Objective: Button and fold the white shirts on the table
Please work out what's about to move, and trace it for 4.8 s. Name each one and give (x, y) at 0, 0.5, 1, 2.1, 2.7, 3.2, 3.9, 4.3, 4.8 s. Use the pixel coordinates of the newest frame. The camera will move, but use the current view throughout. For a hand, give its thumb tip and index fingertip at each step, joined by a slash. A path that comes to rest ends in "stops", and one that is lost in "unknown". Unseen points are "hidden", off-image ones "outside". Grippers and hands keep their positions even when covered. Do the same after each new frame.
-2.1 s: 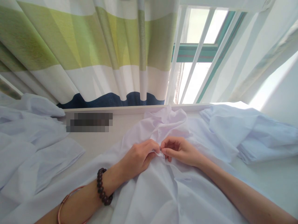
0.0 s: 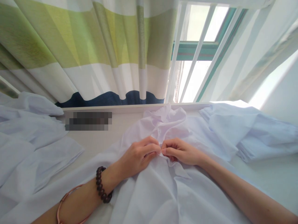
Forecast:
white button-up shirt: (161, 167) (161, 167) (161, 167) (160, 167) (160, 166) (160, 166) (164, 165) (174, 170) (175, 178)
left hand: (157, 152)/(160, 157) (157, 155)/(159, 157) (157, 153)/(160, 157) (157, 152)/(153, 161) (156, 151)/(152, 159) (154, 149)/(148, 155) (155, 128)/(153, 136) (165, 151)/(161, 142) (165, 165)/(161, 161)
right hand: (162, 152)/(168, 158) (161, 152)/(168, 159) (162, 153)/(168, 159) (159, 154)/(163, 160) (160, 151)/(165, 158) (160, 148)/(166, 155) (174, 159)/(184, 163) (183, 133)/(188, 142) (180, 145)/(185, 150)

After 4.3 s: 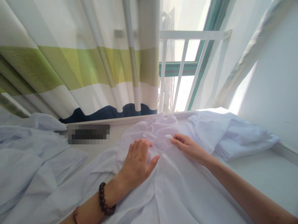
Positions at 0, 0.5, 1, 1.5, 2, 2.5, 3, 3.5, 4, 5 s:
white button-up shirt: (163, 171) (165, 179) (162, 171) (162, 174) (161, 170) (159, 166) (160, 167) stops
left hand: (156, 156)/(153, 149) (156, 169)/(154, 166) (153, 164)/(154, 164) (155, 174)/(157, 175) (159, 172)/(160, 174) (157, 169)/(157, 173) (156, 169)/(156, 174) (158, 172)/(157, 177) (157, 172)/(157, 177) (156, 174)/(157, 174)
right hand: (169, 140)/(175, 147) (167, 149)/(172, 154) (169, 162)/(176, 169) (162, 177)/(170, 178) (161, 175)/(168, 180) (165, 174)/(171, 175) (163, 174)/(173, 176) (164, 176)/(174, 179) (163, 177)/(172, 180) (163, 174)/(167, 182)

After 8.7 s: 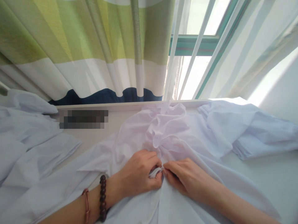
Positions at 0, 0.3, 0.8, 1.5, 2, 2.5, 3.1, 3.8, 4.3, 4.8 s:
white button-up shirt: (163, 168) (164, 168) (163, 167) (163, 167) (164, 169) (166, 169) (167, 168) (164, 166) (164, 163) (164, 160)
left hand: (156, 172)/(157, 173) (157, 171)/(158, 172) (157, 171)/(159, 172) (155, 171)/(158, 172) (155, 173)/(158, 175) (154, 168)/(150, 178) (158, 170)/(160, 146) (155, 148)/(156, 134) (159, 155)/(155, 156) (162, 159)/(162, 153)
right hand: (165, 172)/(169, 180) (167, 172)/(172, 182) (167, 173)/(171, 182) (166, 172)/(170, 180) (165, 169)/(172, 177) (186, 183)/(195, 189) (177, 148)/(184, 154) (179, 155)/(172, 149) (167, 149)/(169, 153) (170, 146)/(171, 149)

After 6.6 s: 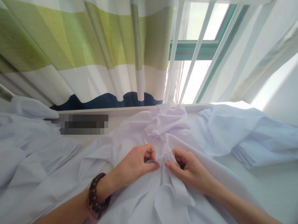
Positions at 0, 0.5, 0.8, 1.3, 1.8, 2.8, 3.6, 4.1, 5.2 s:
left hand: (159, 166)/(153, 163) (163, 169)/(157, 161) (163, 160)/(162, 164) (161, 165)/(159, 168) (163, 171)/(159, 170) (162, 160)/(159, 167) (162, 161)/(157, 169) (162, 163)/(157, 169) (162, 164)/(159, 170)
right hand: (165, 162)/(168, 167) (166, 164)/(177, 172) (167, 164)/(169, 166) (172, 157)/(173, 160) (168, 168)/(170, 168) (168, 165)/(171, 168) (167, 166)/(168, 169) (169, 158)/(174, 171) (165, 165)/(167, 171)

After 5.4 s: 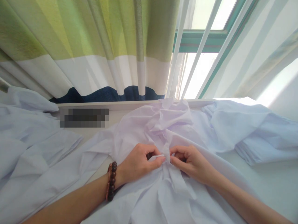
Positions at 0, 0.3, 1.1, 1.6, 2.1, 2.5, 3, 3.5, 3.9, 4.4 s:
left hand: (164, 158)/(160, 164) (162, 158)/(159, 165) (162, 159)/(159, 155) (161, 160)/(161, 160) (163, 158)/(160, 159) (165, 156)/(160, 158) (166, 164)/(163, 156) (161, 159)/(164, 160) (159, 155)/(166, 158) (166, 160)/(166, 161)
right hand: (167, 159)/(169, 164) (167, 160)/(170, 164) (168, 160)/(172, 163) (168, 156)/(176, 162) (169, 155)/(175, 161) (169, 160)/(174, 164) (167, 160)/(176, 167) (168, 158)/(175, 164) (168, 156)/(174, 162) (168, 158)/(172, 163)

